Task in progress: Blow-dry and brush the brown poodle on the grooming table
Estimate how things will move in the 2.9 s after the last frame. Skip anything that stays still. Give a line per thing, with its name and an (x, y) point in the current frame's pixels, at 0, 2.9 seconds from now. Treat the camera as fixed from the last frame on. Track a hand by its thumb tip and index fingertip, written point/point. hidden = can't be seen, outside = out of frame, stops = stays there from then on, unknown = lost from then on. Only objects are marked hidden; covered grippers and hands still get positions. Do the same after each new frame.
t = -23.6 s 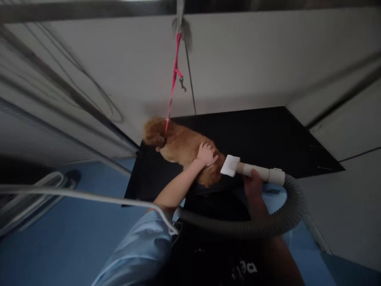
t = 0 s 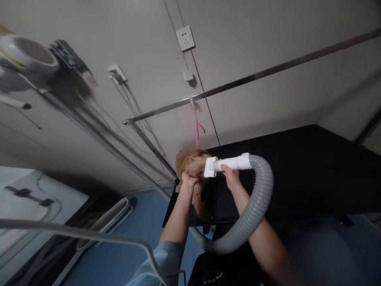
right hand: (221, 166)/(224, 160) (223, 179)/(221, 167)

